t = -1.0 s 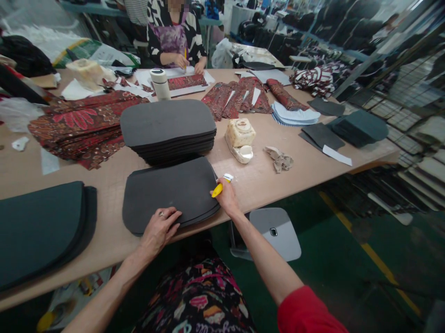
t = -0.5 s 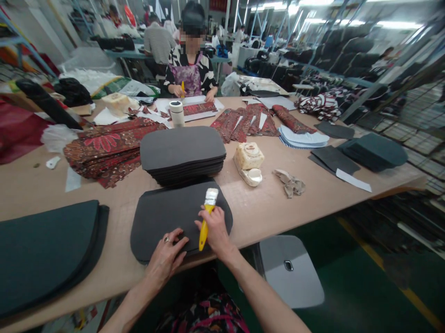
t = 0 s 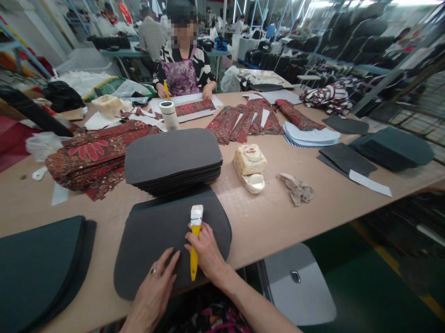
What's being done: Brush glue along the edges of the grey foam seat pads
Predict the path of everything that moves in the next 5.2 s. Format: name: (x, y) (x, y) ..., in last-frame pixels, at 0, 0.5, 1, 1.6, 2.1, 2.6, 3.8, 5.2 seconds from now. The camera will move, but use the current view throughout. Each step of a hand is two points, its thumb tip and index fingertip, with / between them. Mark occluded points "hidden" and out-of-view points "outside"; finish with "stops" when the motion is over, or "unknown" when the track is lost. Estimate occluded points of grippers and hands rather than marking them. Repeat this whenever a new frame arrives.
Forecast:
yellow-handled glue brush: (195, 240) (217, 239) (219, 231) (220, 231) (220, 228) (228, 219) (227, 214) (217, 214)
left hand: (172, 274)/(179, 255) (197, 203)/(200, 198) (205, 198)/(204, 201) (206, 195)/(204, 201) (206, 197)/(204, 201) (205, 198)/(204, 202) (206, 197)/(205, 201) (200, 204)/(204, 193)
right hand: (189, 245)/(186, 239) (211, 234)/(205, 232) (214, 234)/(207, 232) (212, 234)/(207, 231) (214, 230)/(209, 226) (219, 218)/(219, 211) (219, 211)/(220, 203) (210, 215)/(207, 211)

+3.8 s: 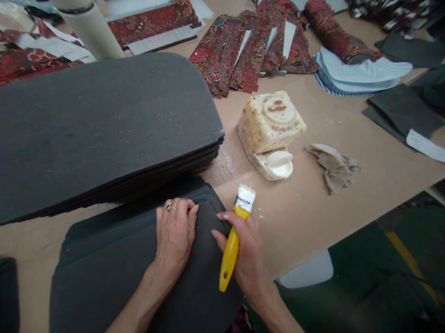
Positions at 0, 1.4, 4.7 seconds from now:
yellow-handled glue brush: (235, 237) (216, 236) (224, 231)
left hand: (195, 205)/(194, 211) (184, 227)/(188, 205) (47, 312)/(70, 282)
right hand: (219, 229)/(220, 217) (204, 238)/(198, 230) (210, 240)/(215, 226)

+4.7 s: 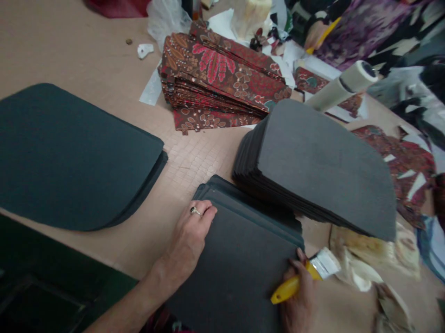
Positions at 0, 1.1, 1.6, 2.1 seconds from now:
yellow-handled glue brush: (306, 276) (286, 264) (291, 302) (88, 231)
dark green fabric panel: (73, 155) (73, 155) (57, 156) (10, 158)
left hand: (201, 215)/(216, 209) (173, 234)/(170, 204) (76, 220)/(90, 218) (39, 222)/(45, 222)
right hand: (286, 269)/(288, 261) (269, 264)/(266, 251) (264, 299)/(267, 271) (0, 241)/(69, 211)

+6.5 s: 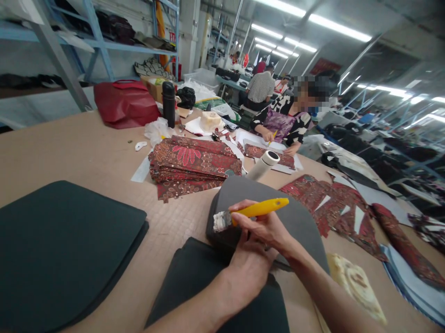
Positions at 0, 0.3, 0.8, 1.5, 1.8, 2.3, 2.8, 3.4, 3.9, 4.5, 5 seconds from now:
yellow-handled glue brush: (250, 212) (250, 208) (253, 163) (291, 171) (332, 191) (345, 200) (355, 228) outside (261, 249) outside (258, 238)
left hand: (270, 257)/(281, 244) (272, 260)/(278, 248) (276, 258)/(279, 246) (264, 255)/(277, 243) (254, 241)/(280, 241) (254, 237)/(279, 240) (256, 237)/(275, 239) (267, 230)/(272, 217) (231, 209)/(238, 201) (231, 210)/(239, 195) (230, 213)/(240, 195)
right hand: (233, 212)/(232, 209) (234, 207)/(232, 206) (243, 162)/(244, 166) (277, 169)/(276, 172) (320, 186)/(316, 190) (331, 192)/(324, 195) (346, 221)/(336, 221) (410, 332)/(394, 317) (245, 244)/(241, 239) (407, 303)/(396, 305) (243, 237)/(239, 238)

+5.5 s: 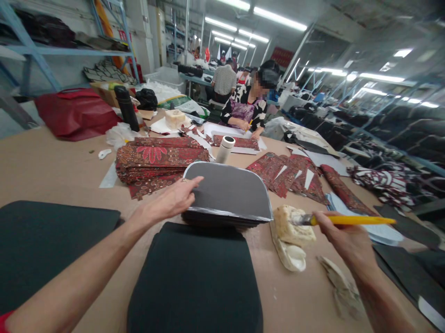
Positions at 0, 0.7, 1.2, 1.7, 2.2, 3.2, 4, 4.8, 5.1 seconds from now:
yellow-handled glue brush: (341, 220) (193, 178) (212, 144) (235, 148) (255, 154) (296, 194) (295, 175) hidden hidden
grey foam seat pad: (228, 191) (228, 191) (228, 191) (228, 191) (228, 191) (228, 191) (224, 178) hidden hidden
right hand: (314, 210)/(315, 216) (184, 183)/(184, 184) (198, 145)/(202, 147) (224, 152)/(225, 152) (247, 155)/(247, 158) (292, 192)/(286, 192) (274, 187)/(280, 169) unknown

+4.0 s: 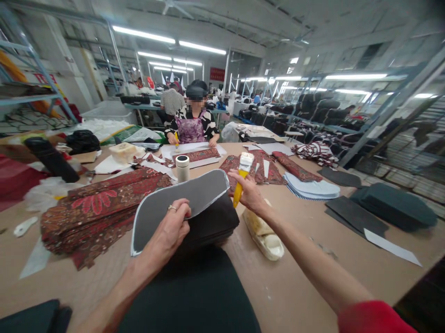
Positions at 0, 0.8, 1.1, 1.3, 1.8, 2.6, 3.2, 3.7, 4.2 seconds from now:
yellow-handled glue brush: (241, 179) hidden hidden hidden hidden (284, 315) (262, 300) stops
grey foam seat pad: (181, 205) hidden hidden hidden (227, 309) (196, 321) (190, 321) stops

